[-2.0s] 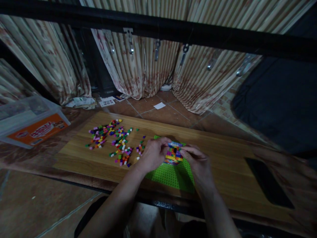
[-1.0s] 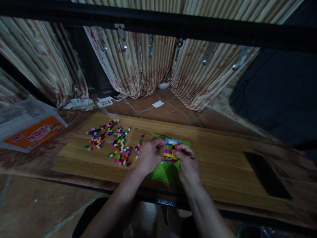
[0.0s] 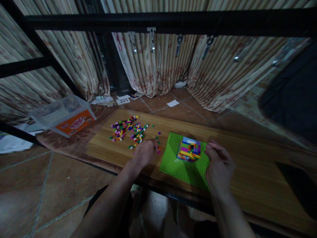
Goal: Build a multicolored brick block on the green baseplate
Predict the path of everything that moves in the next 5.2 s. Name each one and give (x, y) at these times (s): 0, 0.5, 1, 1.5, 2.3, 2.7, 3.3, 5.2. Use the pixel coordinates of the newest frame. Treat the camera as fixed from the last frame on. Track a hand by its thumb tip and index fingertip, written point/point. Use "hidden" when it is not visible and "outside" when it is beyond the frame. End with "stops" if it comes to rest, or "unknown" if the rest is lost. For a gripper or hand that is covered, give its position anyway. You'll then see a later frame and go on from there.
small dark green brick: hidden (180, 147) (196, 153) (219, 144) hidden hidden hidden hidden
left hand: (156, 149)/(157, 151) (181, 148)/(182, 146) (198, 153)/(195, 152) (193, 151)/(193, 150) (192, 152)/(192, 153) (192, 154)/(194, 156) (192, 157)/(194, 153) unknown
right hand: (208, 146)/(210, 146) (184, 153)/(184, 145) (193, 155)/(194, 151) (220, 148)/(224, 144) (209, 146)/(209, 144) (206, 147)/(206, 144) (208, 147)/(209, 146) (212, 148)/(214, 148)

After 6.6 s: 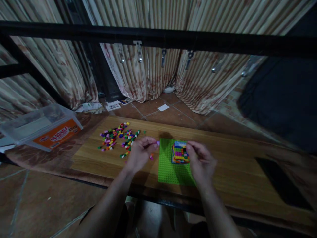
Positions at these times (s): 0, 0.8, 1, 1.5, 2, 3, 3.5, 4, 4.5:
small light purple brick: (158, 143) (194, 142) (194, 143) hidden hidden hidden hidden hidden hidden
left hand: (159, 146)/(157, 145) (170, 146)/(172, 145) (169, 146)/(171, 146) (168, 148)/(172, 146) (169, 149)/(172, 148) (168, 149)/(167, 146) (178, 145)/(183, 146) (179, 147)/(185, 141) (178, 148)/(184, 139)
right hand: (189, 147)/(188, 143) (194, 144)/(195, 140) (190, 146)/(193, 141) (182, 149)/(180, 144) (182, 148)/(182, 142) (182, 145)/(183, 140) (189, 143)/(188, 140) (191, 143)/(191, 140) (186, 143)/(187, 139)

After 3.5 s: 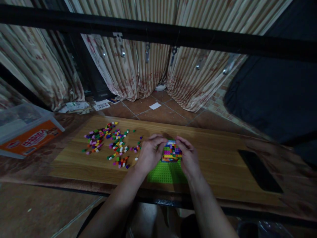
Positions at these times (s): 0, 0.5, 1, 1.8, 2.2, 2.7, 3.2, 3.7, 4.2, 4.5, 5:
left hand: (166, 143)/(171, 144) (168, 146)/(173, 139) (167, 146)/(172, 137) (141, 140)/(144, 134) (131, 152)/(135, 153) (133, 152)/(137, 152) (135, 152)/(138, 150) (108, 138)/(110, 138) (163, 145)/(168, 143) (164, 147)/(167, 139) (166, 148)/(168, 137)
right hand: (176, 141)/(177, 138) (179, 141)/(179, 138) (174, 141)/(175, 137) (168, 143)/(171, 137) (170, 142)/(173, 137) (175, 139)/(177, 136) (176, 139)/(179, 136) (179, 139)/(181, 136) (186, 139)/(186, 136) (183, 138)/(183, 135) (181, 140)/(180, 137)

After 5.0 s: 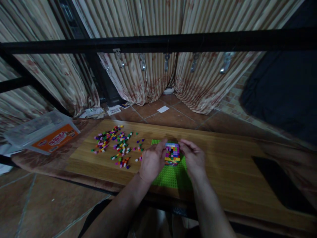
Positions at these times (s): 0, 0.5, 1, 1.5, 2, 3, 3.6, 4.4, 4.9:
small green brick: hidden hidden hidden hidden hidden (164, 145) (190, 138) stops
left hand: (165, 150)/(167, 140) (166, 151)/(168, 139) (162, 150)/(163, 139) (135, 143)/(136, 140) (137, 151)/(142, 150) (165, 151)/(165, 148) (162, 148)/(168, 148) (164, 149)/(168, 141) (164, 146)/(165, 139)
right hand: (180, 143)/(180, 140) (177, 143)/(178, 140) (169, 147)/(171, 140) (167, 147)/(170, 140) (172, 145)/(174, 141) (166, 150)/(163, 148) (191, 141)/(194, 137) (191, 141)/(193, 138) (190, 141)/(189, 136)

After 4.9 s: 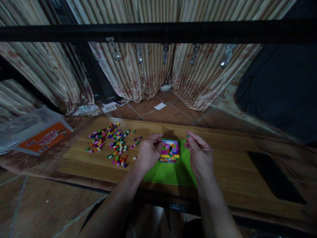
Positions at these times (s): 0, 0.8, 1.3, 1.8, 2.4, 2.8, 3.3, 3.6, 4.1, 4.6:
left hand: (163, 143)/(164, 137) (165, 143)/(167, 141) (160, 143)/(163, 140) (164, 144)/(164, 141) (152, 139)/(155, 137) (134, 144)/(137, 143) (141, 139)/(143, 140) (156, 144)/(158, 142) (161, 148)/(167, 143) (164, 147)/(168, 138)
right hand: (188, 138)/(188, 133) (175, 143)/(173, 141) (164, 145)/(161, 144) (166, 145)/(164, 141) (175, 140)/(175, 136) (178, 139)/(178, 137) stops

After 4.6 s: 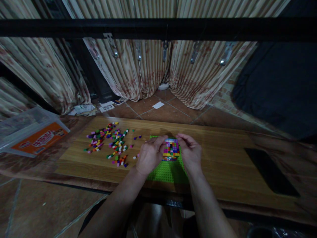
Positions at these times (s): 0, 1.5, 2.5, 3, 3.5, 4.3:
small white brick: hidden hidden (138, 141) (163, 143) (172, 139) hidden
left hand: (164, 145)/(169, 137) (150, 144)/(153, 135) (138, 143)/(139, 143) (163, 147)/(164, 145) (159, 143)/(160, 139) (159, 150)/(164, 146)
right hand: (178, 137)/(177, 135) (166, 144)/(171, 136) (176, 136)/(176, 134) (164, 145)/(163, 143) (173, 142)/(171, 141) (164, 146)/(162, 146)

